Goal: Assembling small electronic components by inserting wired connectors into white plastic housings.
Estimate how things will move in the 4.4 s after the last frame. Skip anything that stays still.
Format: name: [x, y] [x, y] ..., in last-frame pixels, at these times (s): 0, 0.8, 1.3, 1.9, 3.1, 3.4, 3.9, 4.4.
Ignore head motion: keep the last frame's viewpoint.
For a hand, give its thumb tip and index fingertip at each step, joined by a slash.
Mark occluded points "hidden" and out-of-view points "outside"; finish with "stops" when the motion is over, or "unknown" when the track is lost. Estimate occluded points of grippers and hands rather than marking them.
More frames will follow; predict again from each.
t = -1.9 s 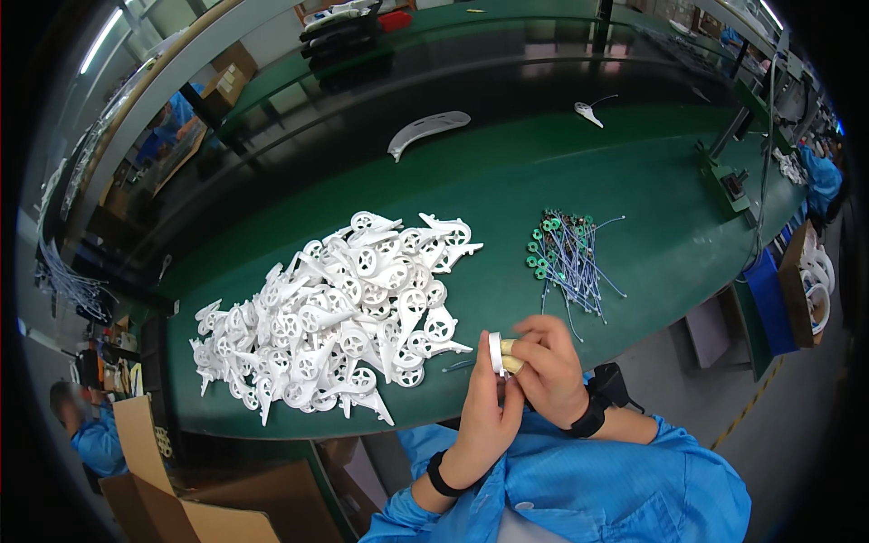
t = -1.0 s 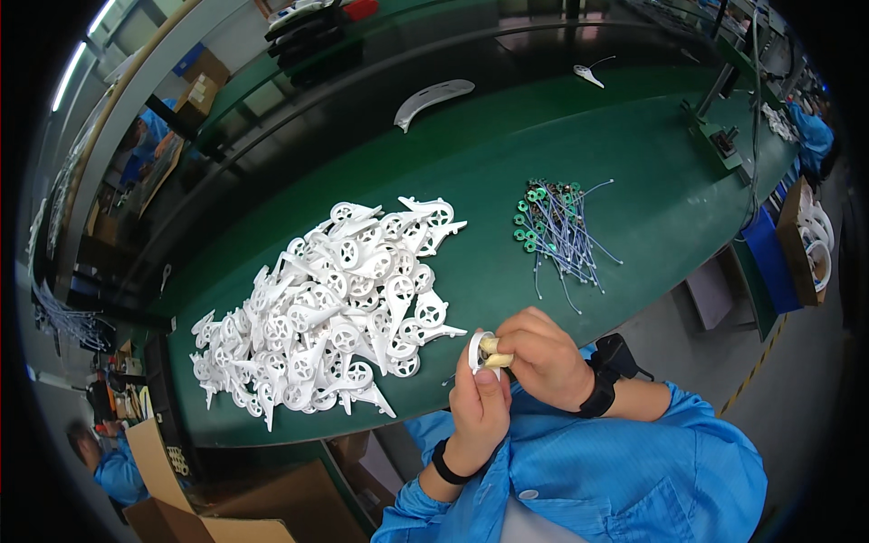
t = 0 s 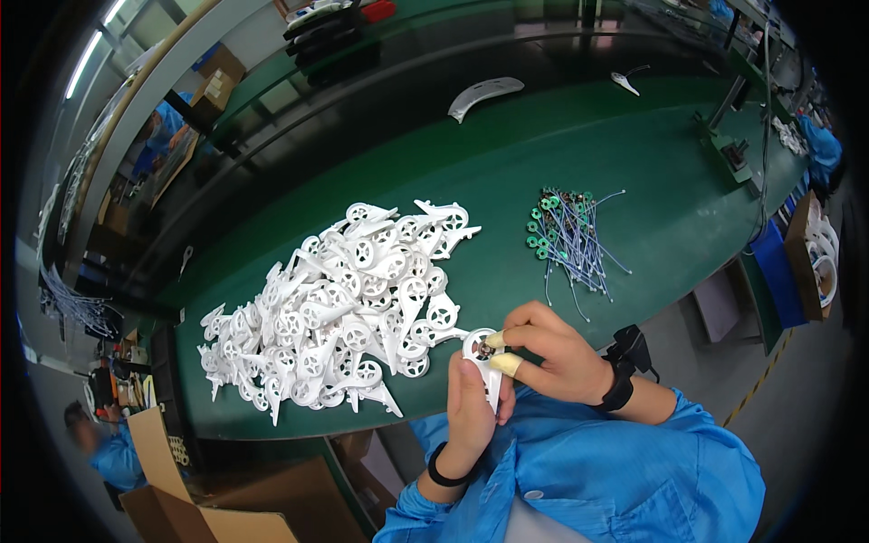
white plastic housing: [482, 354] [532, 120] stops
white plastic housing: [422, 334] [422, 334] [427, 338] [484, 342] [481, 347] [487, 346] [470, 348] [479, 352]
green wired connector: hidden hidden hidden [603, 243] [521, 340] [507, 350] [510, 325] [494, 345]
left hand: [460, 361]/[494, 349] [443, 360]/[432, 338] [436, 346]/[425, 349] [491, 369]/[460, 330] [503, 368]/[479, 338] [506, 368]/[488, 341] [486, 365]/[461, 344] [498, 370]/[475, 342]
right hand: [508, 360]/[502, 341] [576, 229]/[575, 215] [619, 224]/[617, 210] [612, 250]/[609, 245] [524, 340]/[517, 331] [503, 357]/[498, 344] [511, 337]/[505, 312] [498, 362]/[489, 342]

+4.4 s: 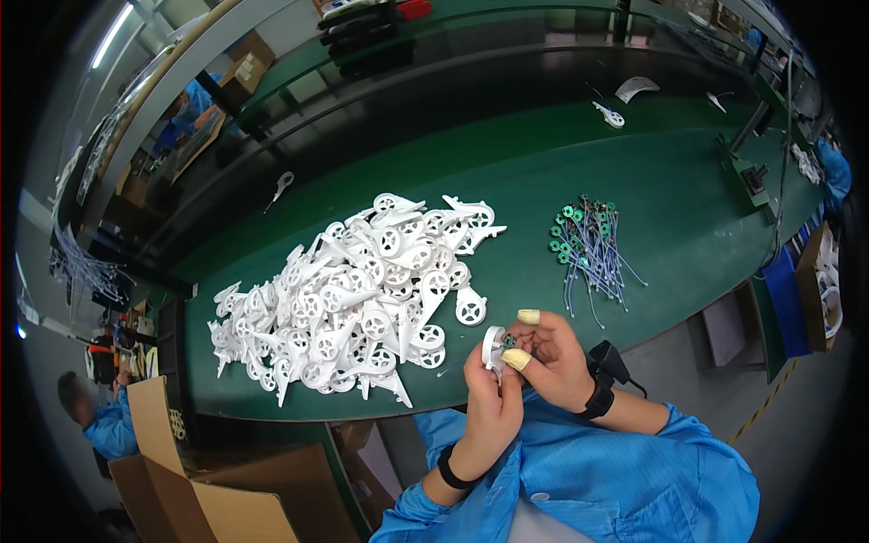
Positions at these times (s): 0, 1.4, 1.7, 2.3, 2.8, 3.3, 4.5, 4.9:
green wired connector: [509, 342] [503, 352] [500, 349] [500, 353] [483, 344] [486, 351] [493, 362] [493, 354]
left hand: [511, 369]/[490, 339] [509, 368]/[488, 339] [507, 370]/[485, 339] [505, 380]/[486, 351] [492, 368]/[483, 341] [496, 373]/[494, 356] [507, 384]/[488, 352] [504, 380]/[497, 352]
right hand: [512, 359]/[505, 339] [514, 361]/[512, 346] [513, 356]/[507, 345] [517, 356]/[506, 349] [508, 361]/[495, 342] [505, 367]/[497, 347] [515, 359]/[508, 357] [520, 360]/[511, 347]

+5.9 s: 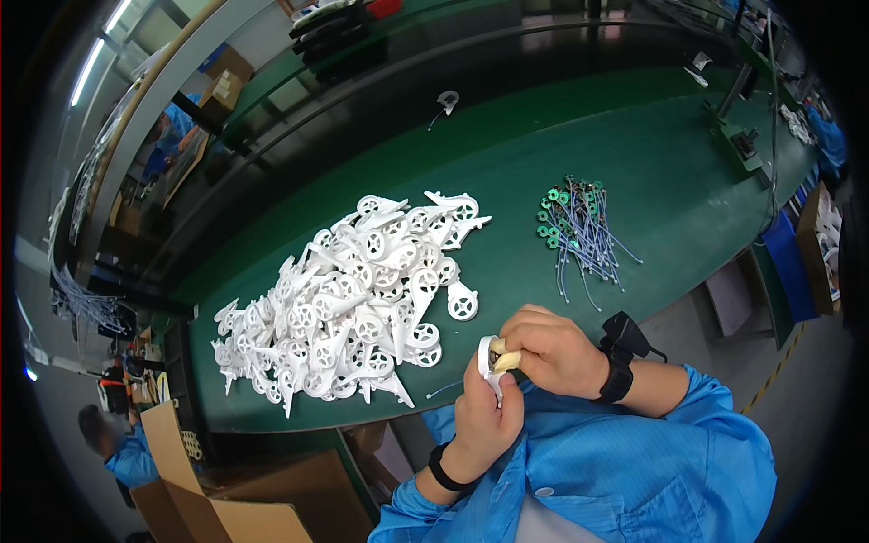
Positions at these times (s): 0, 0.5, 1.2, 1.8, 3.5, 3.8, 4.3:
white plastic housing: [487, 358] [485, 346] [640, 66] stops
white plastic housing: [462, 303] [462, 303] [462, 303] [463, 295] [463, 353] [458, 351] [469, 339]
green wired connector: hidden hidden hidden [568, 242] [552, 331] [542, 343] [520, 343]
left hand: [509, 379]/[484, 343] [501, 367]/[497, 344] [470, 361]/[464, 349] [479, 322]/[471, 304] [436, 344]/[464, 329] [434, 344]/[462, 327] [454, 348]/[458, 316]
right hand: [514, 352]/[506, 350] [525, 340]/[518, 322] [571, 171]/[572, 161] [569, 245]/[572, 234] [556, 350]/[562, 321] [543, 360]/[547, 338] [520, 358]/[523, 335]

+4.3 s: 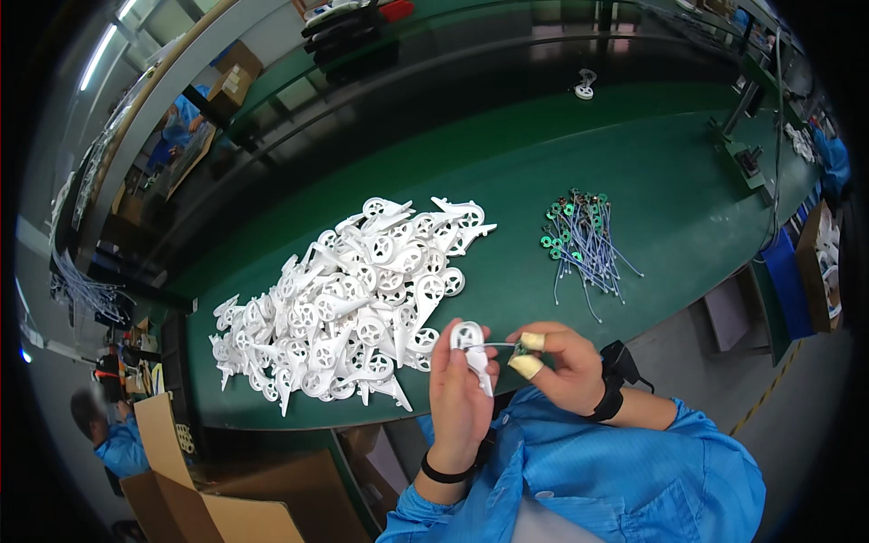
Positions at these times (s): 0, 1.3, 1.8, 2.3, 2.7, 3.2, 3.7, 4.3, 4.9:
white plastic housing: [470, 345] [517, 343] [513, 341] [516, 345] [502, 347] [504, 347] [479, 348] [513, 201] [549, 114]
white plastic housing: [429, 292] [429, 292] [429, 292] [429, 292] [429, 292] [429, 292] [429, 292] [429, 292] [421, 276]
green wired connector: [520, 350] [523, 343] [514, 343] [517, 345] [501, 342] [506, 343] [508, 342] hidden hidden
left hand: [454, 354]/[459, 322] [517, 371]/[500, 330] [517, 362]/[509, 328] [521, 361]/[509, 332] [479, 353]/[504, 345] [479, 356]/[504, 340] [501, 358]/[501, 330] [437, 332]/[423, 314] [424, 298]/[418, 285]
right hand: [519, 365]/[523, 342] [527, 356]/[532, 337] [533, 348]/[527, 338] [532, 347]/[528, 342] [531, 349]/[518, 334] [521, 355]/[510, 334] [520, 347]/[518, 341] [544, 206]/[554, 174] [605, 231]/[604, 219]

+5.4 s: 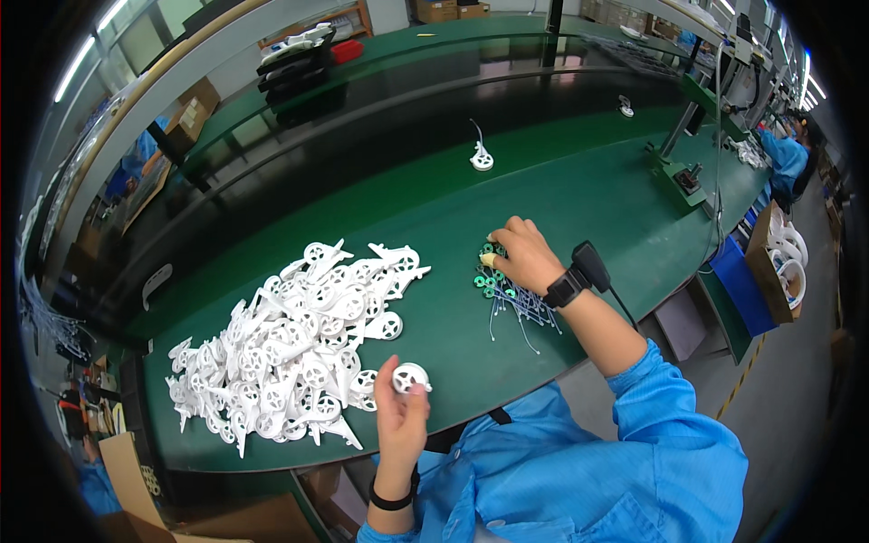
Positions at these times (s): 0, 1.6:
white plastic housing: [410, 380] [437, 380]
green wired connector: [489, 250] [461, 379]
left hand: [418, 387]/[396, 359] [429, 398]/[431, 361]
right hand: [495, 254]/[496, 240] [461, 397]/[473, 375]

